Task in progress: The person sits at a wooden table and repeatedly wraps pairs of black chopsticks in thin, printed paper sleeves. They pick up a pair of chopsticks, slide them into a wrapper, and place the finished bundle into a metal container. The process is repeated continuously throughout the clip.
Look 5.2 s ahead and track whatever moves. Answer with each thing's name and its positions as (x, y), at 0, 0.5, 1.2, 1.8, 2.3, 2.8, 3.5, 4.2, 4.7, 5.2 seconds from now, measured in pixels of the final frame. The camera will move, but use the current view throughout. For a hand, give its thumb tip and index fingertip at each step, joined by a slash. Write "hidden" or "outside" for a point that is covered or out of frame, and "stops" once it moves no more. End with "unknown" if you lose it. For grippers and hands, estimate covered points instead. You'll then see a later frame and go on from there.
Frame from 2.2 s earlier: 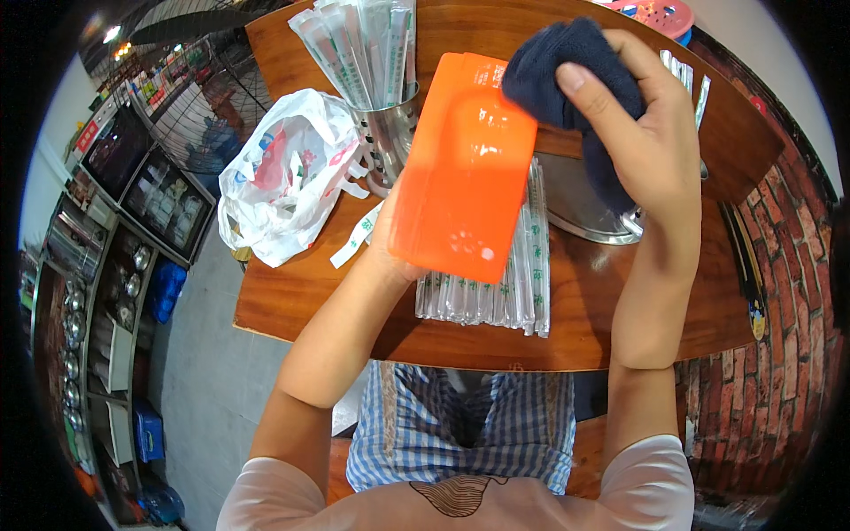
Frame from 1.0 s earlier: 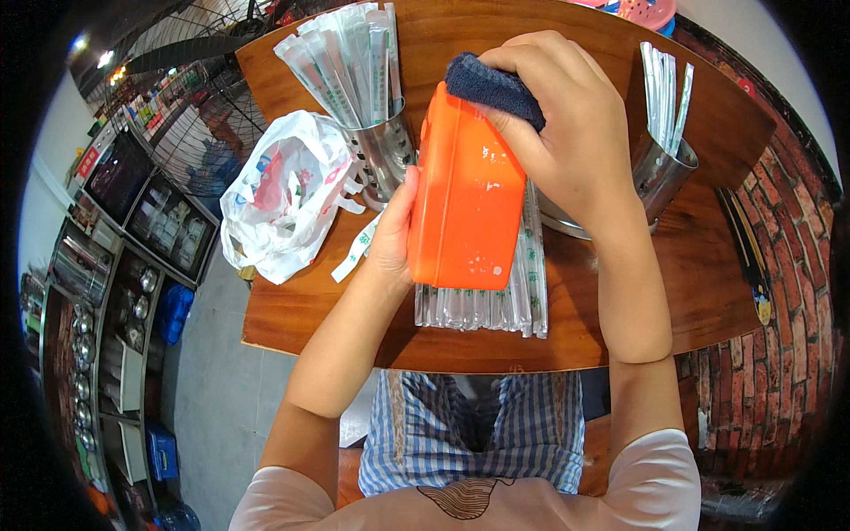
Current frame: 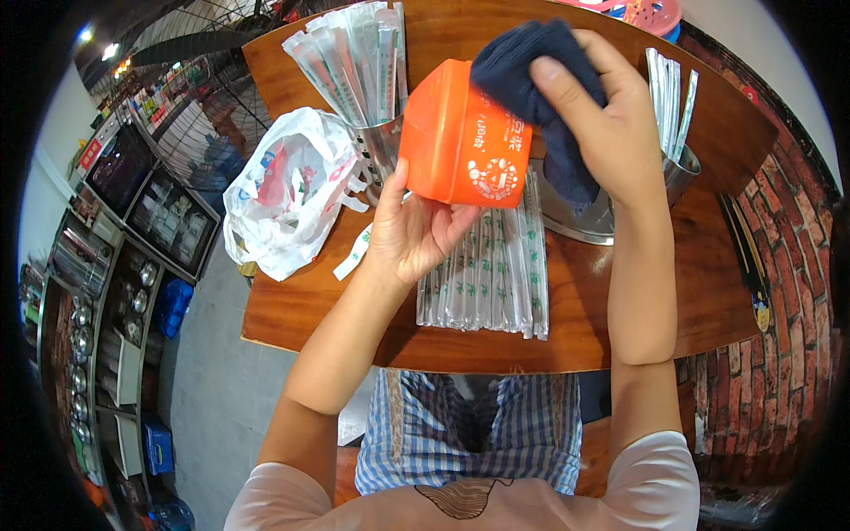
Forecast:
orange plastic tissue box: (462, 138) (446, 108) (450, 130) (413, 154) (473, 202) (454, 181) (415, 174) (436, 173) (427, 125) (444, 150)
dark blue cloth: (538, 86) (433, 214) (486, 232) (432, 257) (517, 85) (454, 338) (486, 299) (476, 338) (451, 236) (533, 185)
left hand: (398, 155)/(459, 153) (385, 153)/(447, 154) (398, 161)/(453, 152) (337, 165)/(424, 134) (395, 168)/(460, 152) (376, 156)/(440, 136) (352, 154)/(417, 123) (362, 153)/(424, 129) (396, 172)/(437, 151) (372, 148)/(433, 131)
right hand: (534, 66)/(534, 46) (468, 226)/(441, 195) (509, 255)/(482, 203) (444, 277)/(436, 240) (523, 102)/(523, 68) (486, 320)/(460, 307) (518, 309)/(489, 285) (503, 332)/(472, 313) (466, 256)/(448, 209) (529, 191)/(535, 156)

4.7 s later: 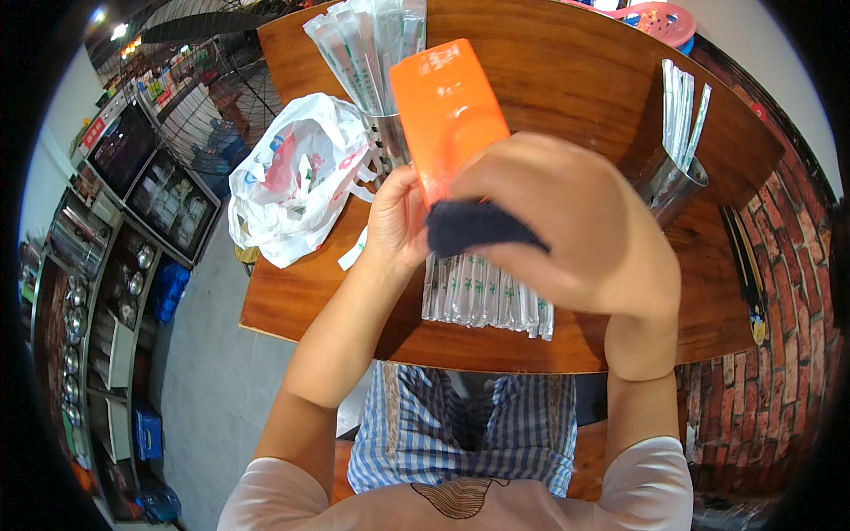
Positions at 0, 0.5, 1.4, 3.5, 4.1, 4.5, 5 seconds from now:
orange plastic tissue box: (449, 117) (464, 144) (488, 180) (470, 162) (527, 248) (696, 260) (711, 260)
dark blue cloth: (475, 228) (560, 183) (524, 124) (581, 241) (614, 270) stops
left hand: (415, 161)/(457, 144) (393, 136)/(453, 124) (422, 143)/(477, 141) (429, 159)/(461, 151) (488, 208)/(503, 205) (494, 215)/(518, 207) (501, 218)/(522, 211)
right hand: (488, 249)/(476, 200) (559, 188)/(563, 155) (530, 140)/(529, 107) (576, 239)/(594, 211) (604, 311)/(566, 254) (673, 333)/(711, 288) (721, 291)/(732, 263)

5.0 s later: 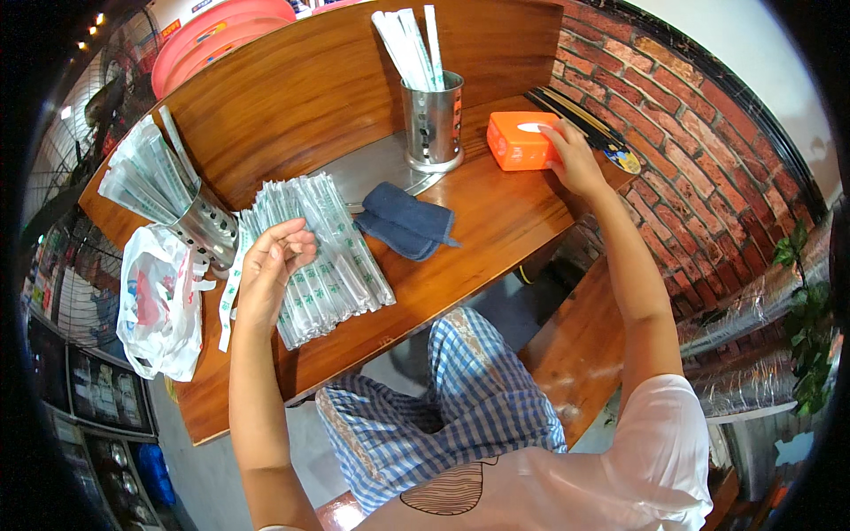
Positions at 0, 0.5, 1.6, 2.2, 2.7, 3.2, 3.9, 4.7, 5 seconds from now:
orange plastic tissue box: (522, 141) (497, 113) (491, 107) stops
chopsticks wrapped in a printed sleeve: hidden hidden (302, 250) (259, 238) (242, 243) (256, 222) (270, 230) (281, 228) (282, 219)
left hand: (276, 243)/(302, 224) (280, 242)/(298, 224) (257, 227)/(275, 243) (271, 228)/(277, 212) (261, 231)/(275, 213) (290, 232)/(288, 213) (319, 252)/(295, 212) (329, 258)/(324, 247) (331, 265)/(323, 246)
right hand: (553, 158)/(544, 129) (512, 129)/(516, 100) (322, 233)/(341, 228) (294, 241)/(305, 231) (303, 233)/(292, 251) (300, 220)/(301, 221) (303, 200)/(299, 201) (313, 186)/(312, 192) (319, 174)/(319, 182)

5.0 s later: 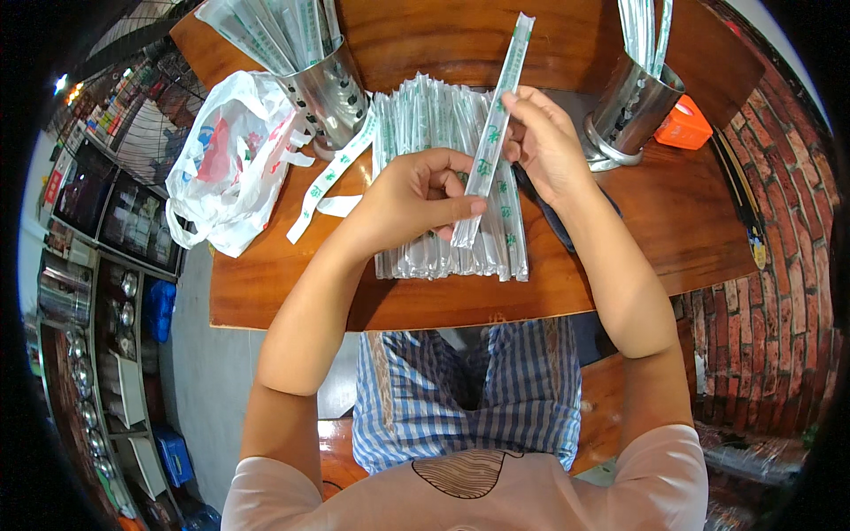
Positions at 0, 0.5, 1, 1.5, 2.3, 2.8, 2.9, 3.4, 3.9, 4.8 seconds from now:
dark blue cloth: (555, 219) (555, 219) (555, 219) (555, 219) (555, 219) (555, 219) (555, 219) (579, 199) (577, 190) (577, 190)
chopsticks wrapped in a printed sleeve: (493, 133) (512, 150) (587, 75) (708, 37) (661, 40) stops
printed paper chopstick sleeve: hidden hidden hidden hidden (508, 195) (508, 195) (508, 195) (508, 195) (508, 190) (516, 142)
left hand: (483, 206)/(476, 176) (479, 217)/(470, 202) (451, 156)/(463, 145) (407, 115)/(419, 117) (410, 115)/(423, 118) (413, 120)/(423, 122) (410, 120)/(420, 122) (408, 118)/(417, 119) (415, 121)/(426, 120) (431, 130)/(441, 131)
right hand: (510, 94)/(503, 102) (518, 87)/(514, 95) (651, 47)/(639, 39) (718, 9)/(718, 9) (497, 146)/(511, 135) (508, 143)/(512, 123) (520, 137)/(520, 119) (563, 166)/(564, 143) (494, 162)/(516, 165) (508, 106)/(516, 122)

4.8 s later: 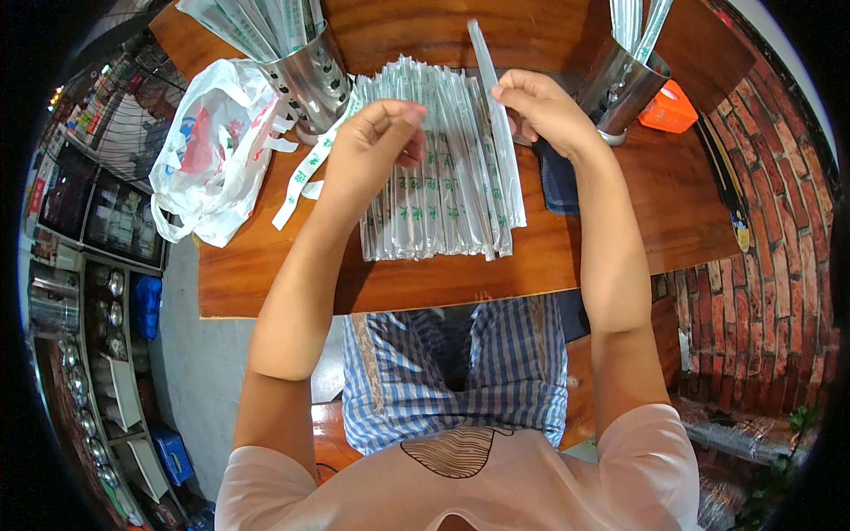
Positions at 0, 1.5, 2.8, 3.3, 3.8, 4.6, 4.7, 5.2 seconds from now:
printed paper chopstick sleeve: (501, 126) (435, 148) (489, 119) (476, 137) (476, 142) (467, 140) stops
left hand: (416, 116)/(426, 116) (423, 129)/(455, 150) (486, 239)/(493, 217) (472, 186)/(473, 184) (470, 198)/(480, 188) (476, 197)/(458, 193) (476, 196)/(460, 192) (464, 187)/(474, 185)
right hand: (493, 91)/(501, 106) (448, 99)/(448, 114) (497, 63)/(489, 62) (480, 86)/(475, 69) (490, 104)/(481, 68) (480, 111)/(481, 63) stops

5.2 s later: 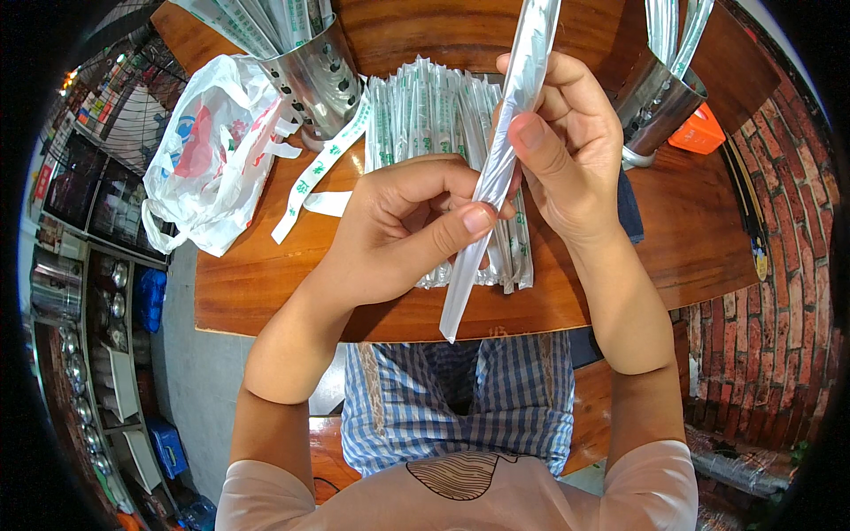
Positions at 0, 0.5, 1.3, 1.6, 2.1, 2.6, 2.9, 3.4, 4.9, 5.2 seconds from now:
printed paper chopstick sleeve: (501, 162) (499, 156) (507, 153) (512, 144) (504, 131) (467, 142) (473, 178) (389, 134) (533, 141) (533, 141)
pair of black chopsticks: hidden hidden hidden hidden hidden (540, 25) (500, 144) (530, 83) (482, 45) (477, 52)
empty white sleeve with green print: (319, 167) (319, 167) (319, 167) (319, 167) (319, 167) (319, 167) (319, 167) (319, 167) (343, 142) (340, 181)
left hand: (486, 217)/(497, 212) (478, 206)/(498, 206) (490, 209)/(483, 203) (486, 185)/(500, 198) (480, 175)/(493, 186) (460, 157)/(467, 171) (476, 163)/(490, 181) (395, 116)/(406, 138) (329, 161)/(309, 167) (340, 168)/(321, 174)
right hand: (510, 121)/(507, 63) (512, 117)/(506, 63) (577, 65)/(530, 60) (576, 59)/(542, 61) (538, 66)/(519, 74) (508, 82)/(476, 89) (566, 55)/(533, 68) (629, 64)/(602, 62) (608, 65)/(599, 82) (603, 67)/(592, 81)

